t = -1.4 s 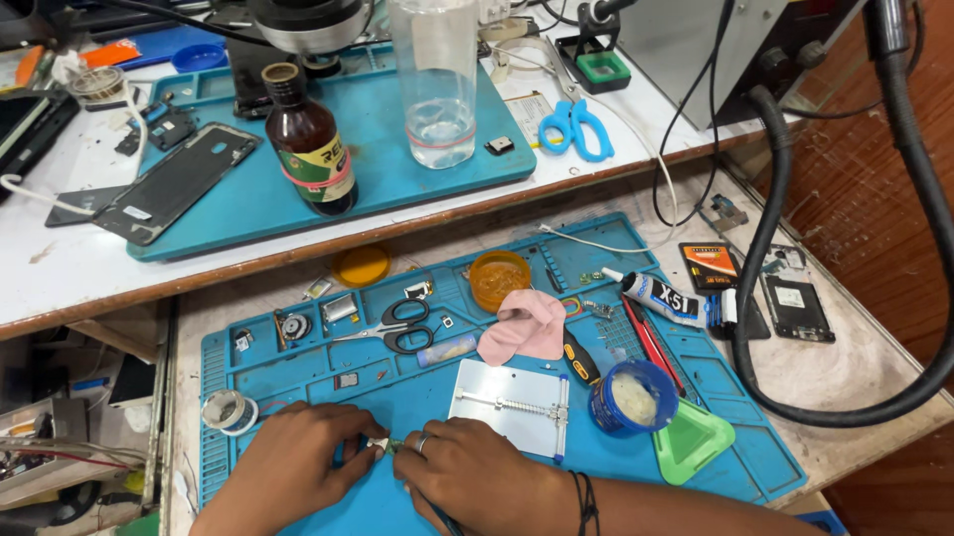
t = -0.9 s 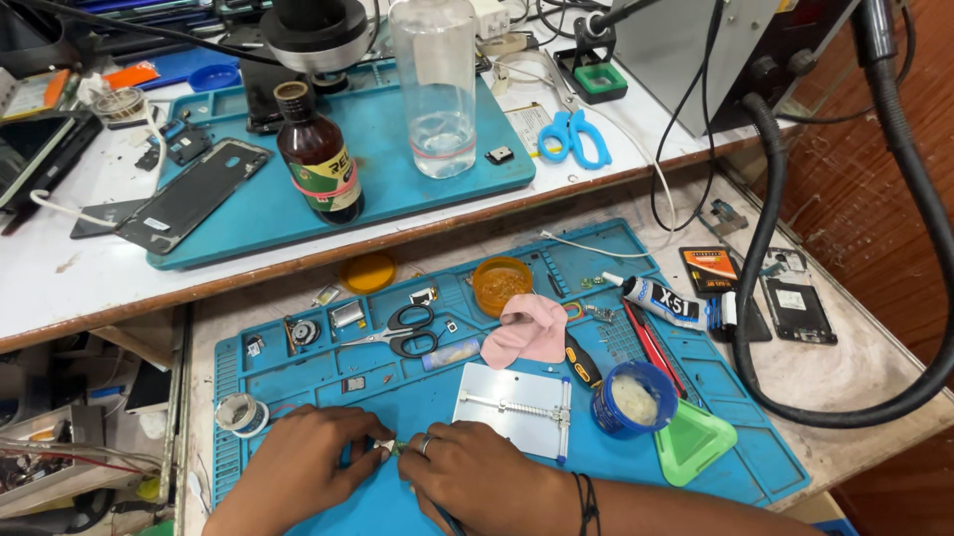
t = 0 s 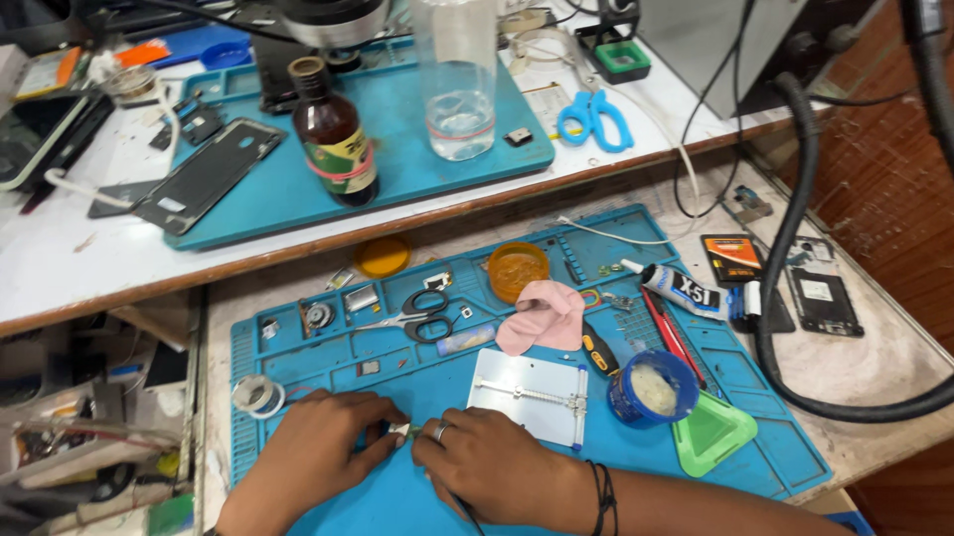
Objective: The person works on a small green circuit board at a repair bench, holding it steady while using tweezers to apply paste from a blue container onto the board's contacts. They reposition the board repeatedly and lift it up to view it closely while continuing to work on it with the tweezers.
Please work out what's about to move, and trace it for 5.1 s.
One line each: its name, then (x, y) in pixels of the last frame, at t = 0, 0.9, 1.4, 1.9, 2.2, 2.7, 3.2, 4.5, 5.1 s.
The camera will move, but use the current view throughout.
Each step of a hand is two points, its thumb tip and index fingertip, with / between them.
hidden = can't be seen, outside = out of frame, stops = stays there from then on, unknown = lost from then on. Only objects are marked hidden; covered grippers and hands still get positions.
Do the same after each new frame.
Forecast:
small green circuit board: (405, 430) (433, 425) stops
black tweezers: (461, 505) (506, 451) (499, 453) (499, 446) (501, 439) (502, 442) (503, 450) stops
left hand: (392, 445)/(399, 423) (413, 436)/(411, 419) stops
right hand: (435, 483)/(428, 457) (466, 450)/(462, 428) (461, 457)/(455, 437) (459, 457)/(455, 438) (461, 453)/(453, 435) (460, 453)/(452, 437) (459, 457)/(452, 441) stops

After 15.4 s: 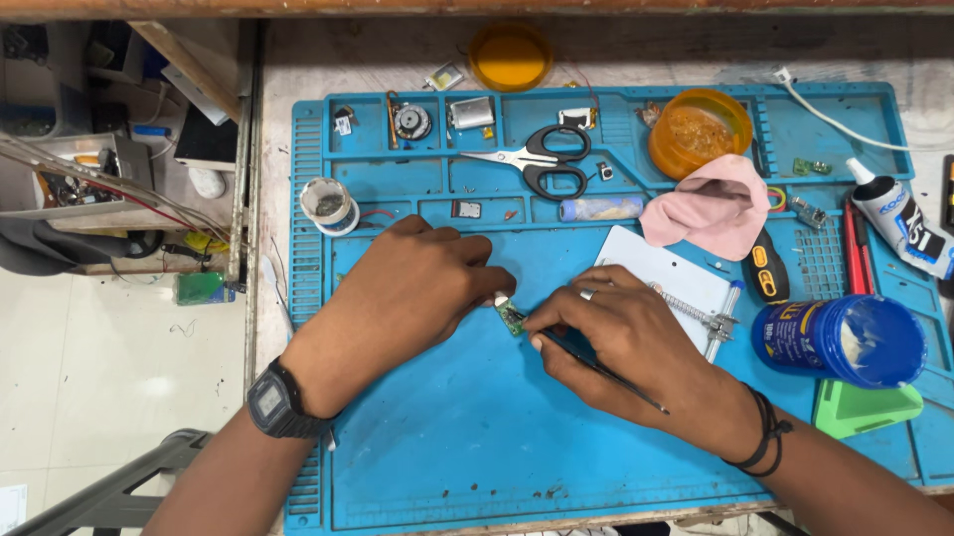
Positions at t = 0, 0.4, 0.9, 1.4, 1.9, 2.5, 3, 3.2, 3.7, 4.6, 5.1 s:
small green circuit board: (510, 314) (511, 316) (512, 314) (511, 314) (510, 313) (513, 300) (513, 297) (513, 297) (516, 297) (518, 288) hidden
black tweezers: (593, 363) (592, 361) (597, 361) (592, 362) (583, 365) (571, 332) (570, 328) (568, 327) (564, 320) hidden hidden
left hand: (489, 300)/(495, 296) (485, 299)/(495, 294) (486, 302)/(495, 300) (486, 301)/(497, 296) (493, 305)/(498, 292) (493, 291)/(502, 283) (495, 291)/(504, 281) (496, 291)/(503, 280) (481, 286)/(495, 278) (535, 284)/(522, 268) (524, 293)/(519, 280)
right hand: (542, 350)/(538, 333) (543, 343)/(539, 326) (544, 348)/(540, 330) (544, 351)/(539, 333) (544, 350)/(537, 334) (541, 327)/(537, 309) (542, 323)/(537, 306) (539, 322)/(535, 306) (542, 320)/(541, 307) (564, 296)/(552, 286) (553, 287)/(543, 279)

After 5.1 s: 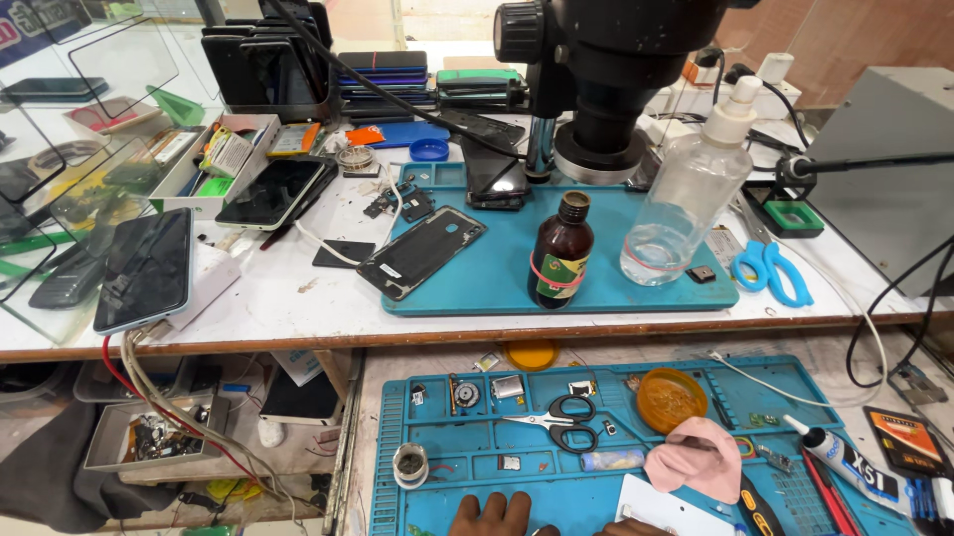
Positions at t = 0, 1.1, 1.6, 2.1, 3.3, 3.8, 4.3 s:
small green circuit board: hidden outside outside outside (538, 532) outside outside
left hand: outside/(545, 530) outside/(534, 535) outside/(534, 534) outside/(534, 532) outside/(530, 523) (541, 521)/(529, 515) (527, 532)/(525, 522)
right hand: outside/(570, 528) outside outside outside outside stops

